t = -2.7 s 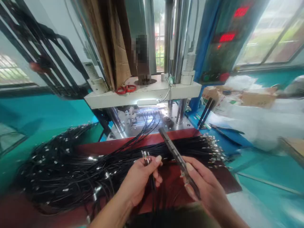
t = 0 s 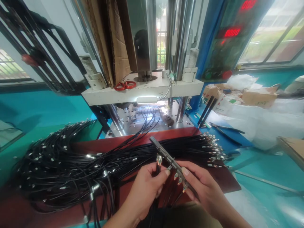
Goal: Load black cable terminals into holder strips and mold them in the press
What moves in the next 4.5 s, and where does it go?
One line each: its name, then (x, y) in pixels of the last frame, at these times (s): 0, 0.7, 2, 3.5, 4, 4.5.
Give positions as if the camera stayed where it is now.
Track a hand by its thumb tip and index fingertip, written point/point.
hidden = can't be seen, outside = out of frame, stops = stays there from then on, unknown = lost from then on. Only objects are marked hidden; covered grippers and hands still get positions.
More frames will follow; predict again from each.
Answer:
metal holder strip: (173, 165) (170, 158) (172, 166) (173, 166) (167, 169) (166, 170)
bunch of black cables with metal terminals: (159, 177) (159, 176) (156, 185) (160, 195) (161, 198) (161, 199)
left hand: (170, 169)/(167, 175) (168, 168)/(169, 173) (163, 165)/(163, 169) (147, 157)/(152, 159) (157, 167)/(158, 181) (156, 167)/(156, 183)
right hand: (182, 168)/(173, 163) (183, 171)/(174, 164) (185, 172)/(175, 166) (186, 173)/(175, 167) (184, 176)/(173, 170) (182, 177)/(171, 172)

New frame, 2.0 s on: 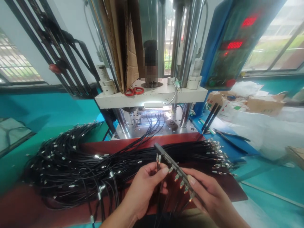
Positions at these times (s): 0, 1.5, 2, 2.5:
metal holder strip: (177, 169) (178, 169) (172, 172) (171, 172)
bunch of black cables with metal terminals: (161, 187) (165, 197) (166, 200) (166, 200)
left hand: (167, 168)/(167, 172) (153, 159)/(157, 161) (162, 169)/(162, 183) (161, 169)/(160, 185)
right hand: (189, 175)/(179, 169) (191, 176)/(179, 170) (189, 178)/(177, 173) (187, 180)/(176, 174)

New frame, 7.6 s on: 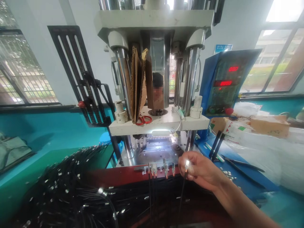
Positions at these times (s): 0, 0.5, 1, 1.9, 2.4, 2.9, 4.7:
metal holder strip: hidden outside outside outside outside outside (161, 138)
metal holder strip: (161, 169) (157, 168) (148, 168) (149, 168) (158, 166) stops
bunch of black cables with metal terminals: hidden outside outside outside outside outside (162, 157)
bunch of black cables with metal terminals: (164, 193) (84, 172) hidden hidden hidden hidden hidden
clear plastic runner scrap: (161, 168) (161, 168) (149, 171) (149, 171) hidden hidden hidden
right hand: (189, 170)/(184, 168) (178, 159)/(174, 157) (156, 168)/(157, 168) (157, 164)/(156, 166) unknown

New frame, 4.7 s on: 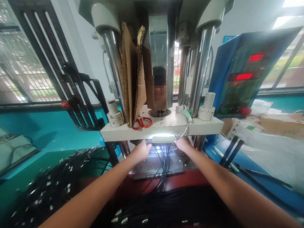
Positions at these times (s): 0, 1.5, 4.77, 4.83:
left hand: (153, 152)/(148, 144) (179, 218)/(180, 198) (147, 152)/(153, 144) (150, 149)/(154, 143)
right hand: (173, 138)/(175, 137) (170, 144)/(172, 144) (158, 154)/(158, 154) (157, 157)/(156, 158)

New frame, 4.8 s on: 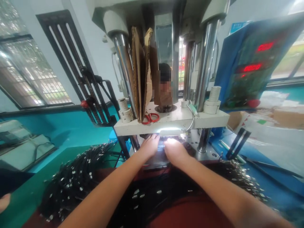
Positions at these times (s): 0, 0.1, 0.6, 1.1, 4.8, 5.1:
left hand: (155, 145)/(161, 138) (158, 143)/(161, 137) (161, 143)/(162, 138) (159, 143)/(161, 136) outside unknown
right hand: (166, 147)/(165, 147) (165, 150)/(164, 151) (159, 146)/(161, 145) (158, 150)/(157, 149) outside outside

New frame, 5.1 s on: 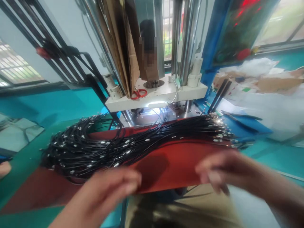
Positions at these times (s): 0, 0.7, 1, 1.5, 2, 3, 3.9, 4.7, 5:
bunch of black cables with metal terminals: hidden (144, 125) (139, 122) (131, 115) (131, 115) (131, 115) (131, 115) (131, 115) hidden
bunch of black cables with metal terminals: hidden hidden hidden (157, 128) (152, 126) (151, 127) (151, 128) (151, 122) (162, 117)
right hand: (204, 173)/(198, 170) (157, 115)/(160, 115) (163, 121)/(162, 121) (172, 131)/(167, 125) (159, 127)/(159, 130) (159, 126)/(158, 126) (158, 130)/(158, 129) (168, 124)/(167, 121) (200, 112)/(198, 113)

